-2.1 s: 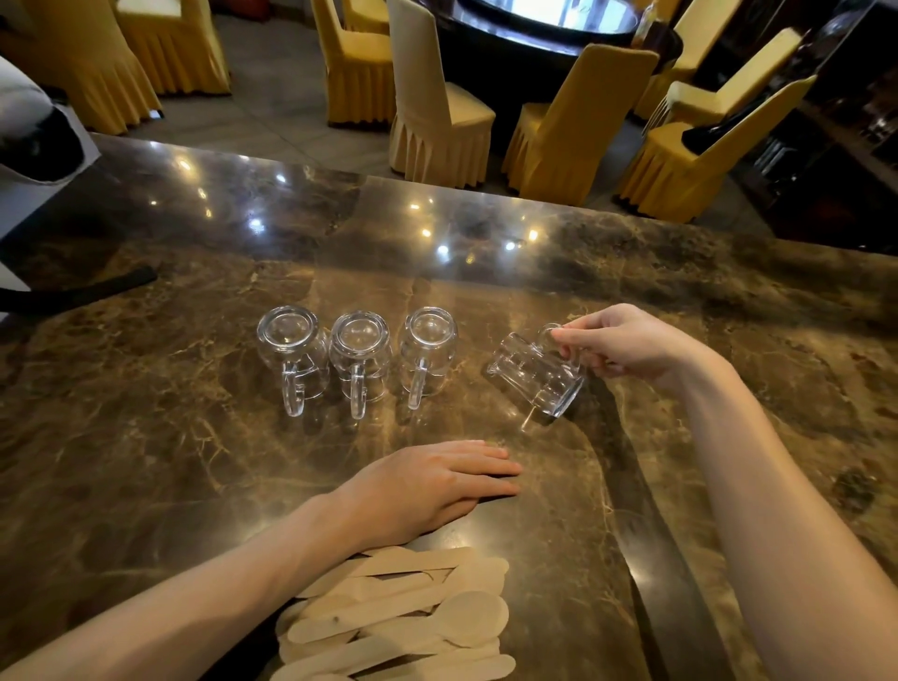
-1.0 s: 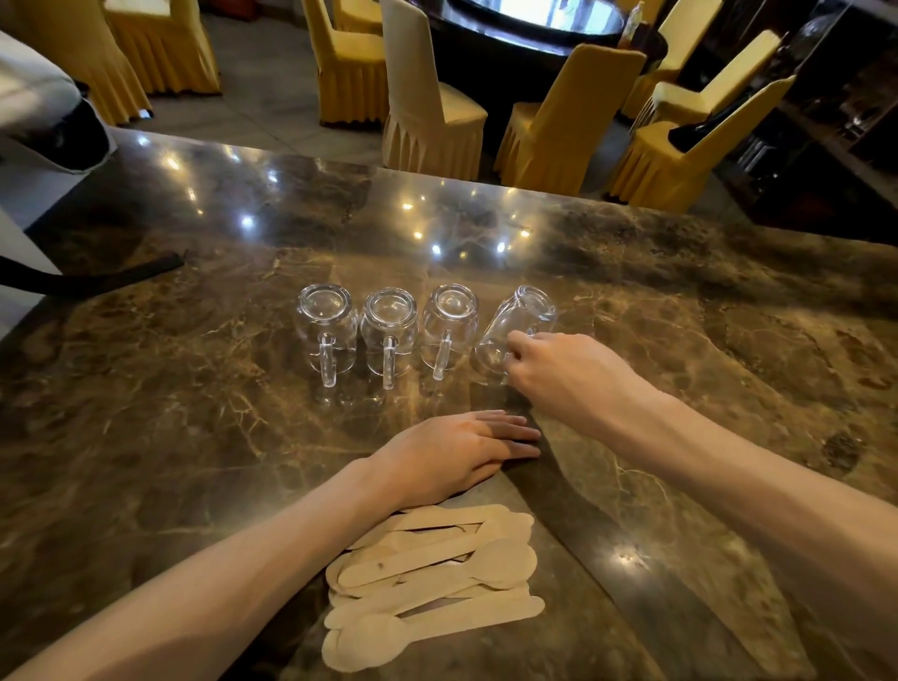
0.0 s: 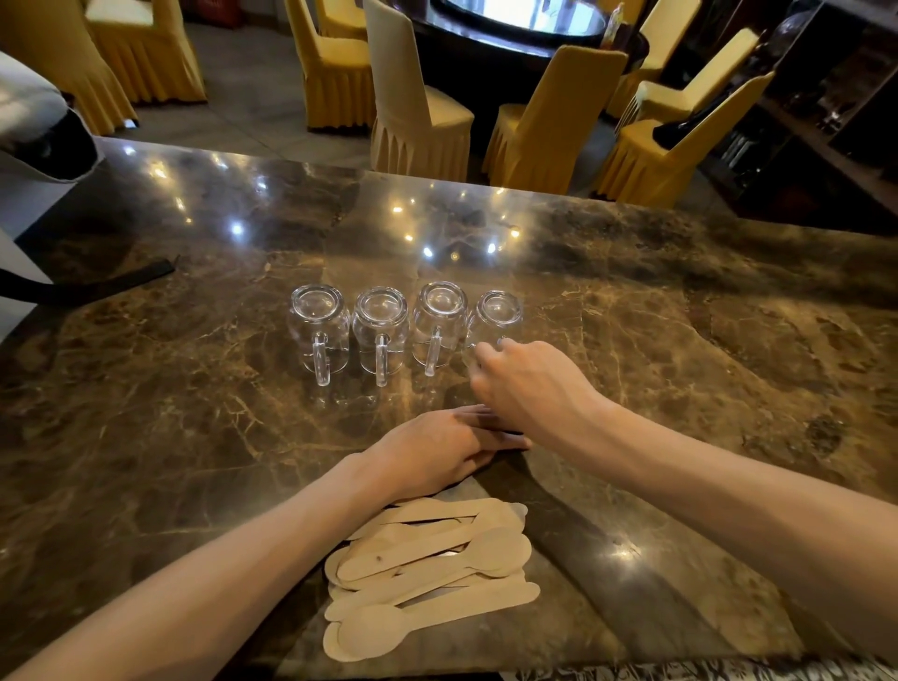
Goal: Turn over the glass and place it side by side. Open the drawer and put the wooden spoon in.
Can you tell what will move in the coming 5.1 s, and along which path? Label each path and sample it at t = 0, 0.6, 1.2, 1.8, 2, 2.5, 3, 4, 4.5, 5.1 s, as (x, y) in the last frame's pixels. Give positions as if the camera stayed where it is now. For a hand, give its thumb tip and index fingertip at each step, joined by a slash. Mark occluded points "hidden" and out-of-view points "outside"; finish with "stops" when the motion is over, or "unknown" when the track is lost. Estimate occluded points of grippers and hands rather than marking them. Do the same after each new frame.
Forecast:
bunch of wooden spoons: (429, 573) (429, 573) (429, 573) (429, 573) (429, 573) (429, 573) (429, 573) (429, 573) (414, 547) (407, 589)
left hand: (496, 445)/(531, 430) (367, 445)/(393, 422) (279, 481)/(257, 411) (283, 472)/(260, 412) stops
right hand: (494, 372)/(476, 364) (505, 436)/(504, 418) (543, 660)/outside outside/(363, 672) outside/(359, 658) outside outside outside/(392, 565) (427, 612)/(415, 487) (431, 601)/(421, 567)

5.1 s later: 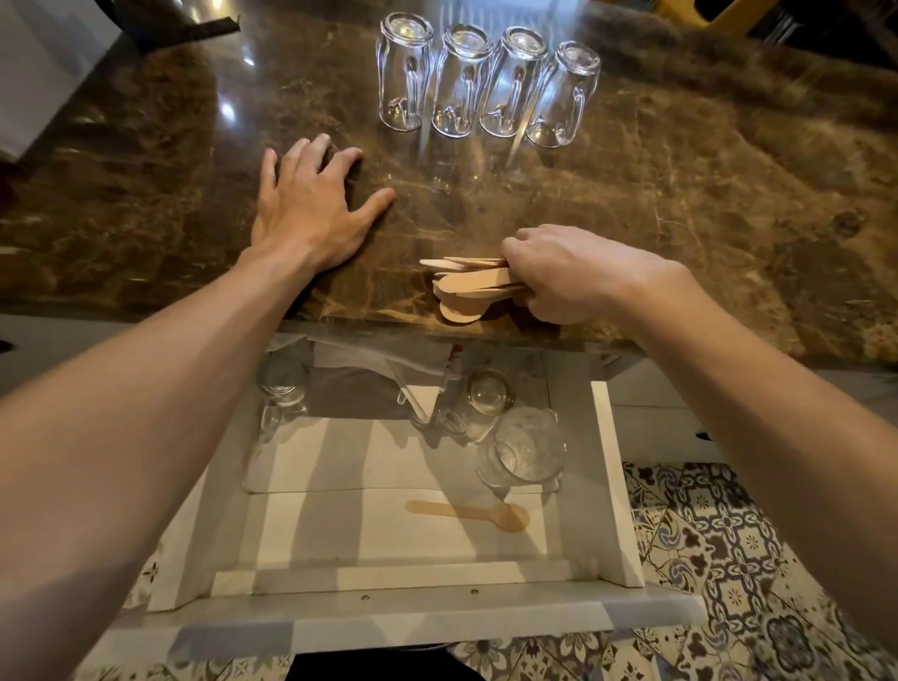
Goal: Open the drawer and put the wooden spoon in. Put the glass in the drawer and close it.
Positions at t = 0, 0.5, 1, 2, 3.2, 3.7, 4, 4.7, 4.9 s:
bunch of wooden spoons: (494, 284) (488, 280) (493, 269) (435, 455) (460, 523) (465, 522) (466, 523) (478, 508) (478, 508)
left hand: (388, 189)/(355, 146) (390, 188)/(354, 147) (389, 188)/(355, 146) (391, 190)/(355, 146) (391, 190)/(355, 145) (390, 184)/(355, 140) (390, 184)/(357, 143) (371, 116)/(361, 113) (393, 82)/(389, 87)
right hand: (516, 290)/(505, 270) (497, 302)/(506, 274) (513, 284)/(517, 270) (454, 480)/(447, 463) (505, 530)/(483, 508) (502, 544)/(483, 522) (495, 538)/(487, 519) (458, 81)/(462, 91) (458, 77)/(477, 85)

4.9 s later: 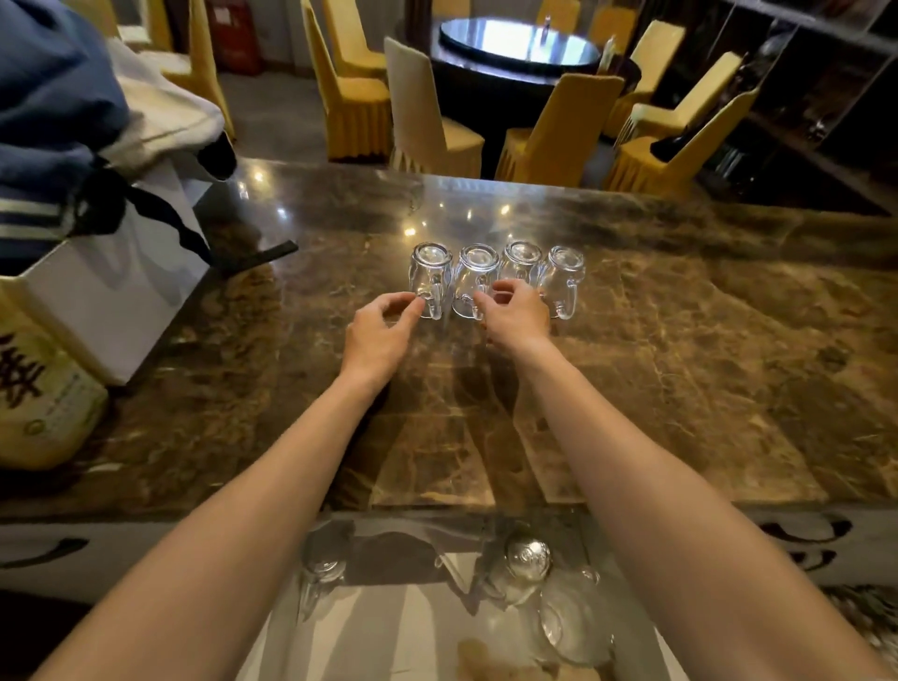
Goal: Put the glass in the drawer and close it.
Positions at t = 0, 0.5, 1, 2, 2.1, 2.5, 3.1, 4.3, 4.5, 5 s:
small clear glass mug: (431, 278) (433, 276) (433, 284) (357, 492) (355, 520) (376, 597) (394, 577) (373, 548) stops
small clear glass mug: (474, 279) (476, 275) (479, 284) (486, 486) (471, 531) (451, 617) (436, 615) (417, 570) stops
left hand: (425, 300)/(420, 298) (447, 289)/(439, 289) (440, 298)/(433, 296) (327, 598)/(345, 560) (335, 623)/(349, 587) outside/(366, 663) (388, 634)/(387, 608) (389, 588)/(387, 583) (388, 582)/(385, 581) (422, 620)/(423, 610)
right hand: (475, 288)/(489, 287) (472, 282)/(473, 297) (473, 293)/(476, 308) (504, 577)/(497, 549) (492, 620)/(487, 593) outside (438, 673)/outside (406, 624)/(410, 624) (401, 622)/(411, 620) (419, 663)/(435, 618)

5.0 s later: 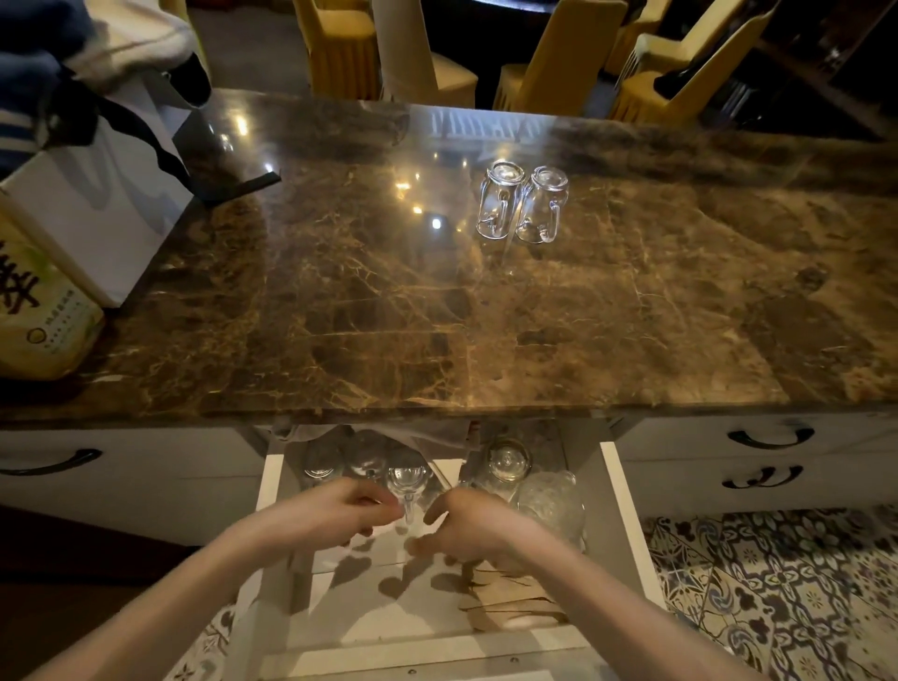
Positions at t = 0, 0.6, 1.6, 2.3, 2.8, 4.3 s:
small clear glass mug: (500, 199) (500, 199) (499, 195) (490, 197) (414, 223) (375, 515)
small clear glass mug with spout: (542, 205) (542, 205) (542, 200) (543, 198) (523, 226) (404, 569)
left hand: (409, 502)/(410, 497) (474, 247)/(479, 242) (510, 206)/(503, 207) (491, 202)/(492, 207) (397, 277)/(410, 253) (318, 518)/(327, 527)
right hand: (407, 540)/(424, 511) (537, 258)/(539, 250) (537, 207)/(537, 217) (535, 210)/(537, 215) (524, 265)/(522, 254) (449, 573)/(448, 580)

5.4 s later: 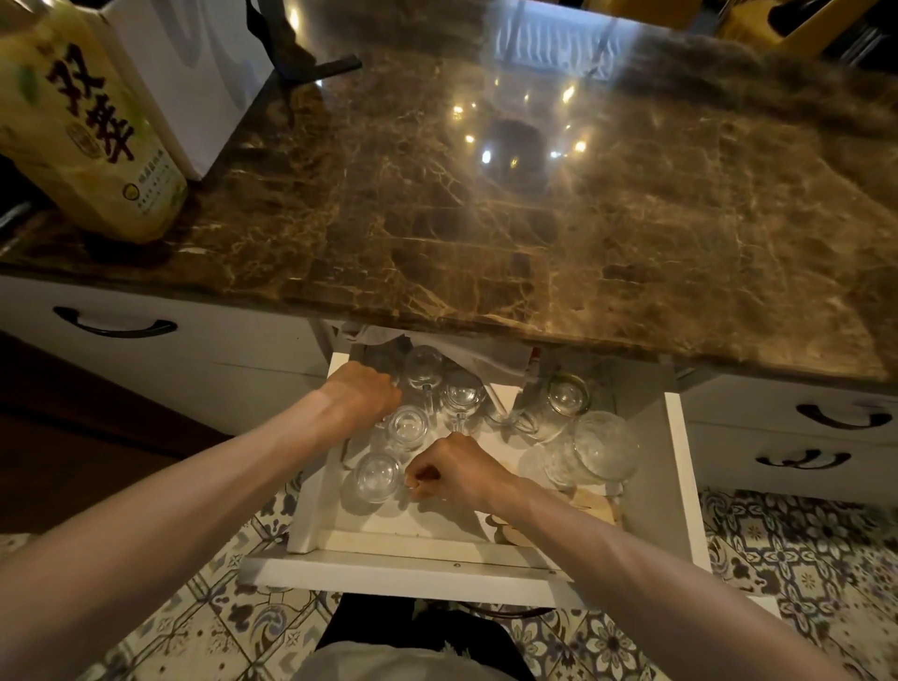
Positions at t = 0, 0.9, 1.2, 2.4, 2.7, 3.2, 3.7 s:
white drawer with black handle: (484, 586) (484, 586) (484, 586) (488, 555) (504, 500) (503, 422) (500, 373)
left hand: (374, 397)/(385, 395) (493, 241)/(484, 208) (482, 241)/(453, 202) (476, 233)/(451, 198) (477, 231)/(451, 196) (474, 231)/(448, 188) (474, 232)/(449, 189)
right hand: (420, 490)/(413, 487) (495, 488)/(488, 479) (675, 581)/(640, 593) (530, 570)/(505, 543) (536, 520)/(515, 494) (531, 436)/(509, 422) (529, 372)/(506, 359)

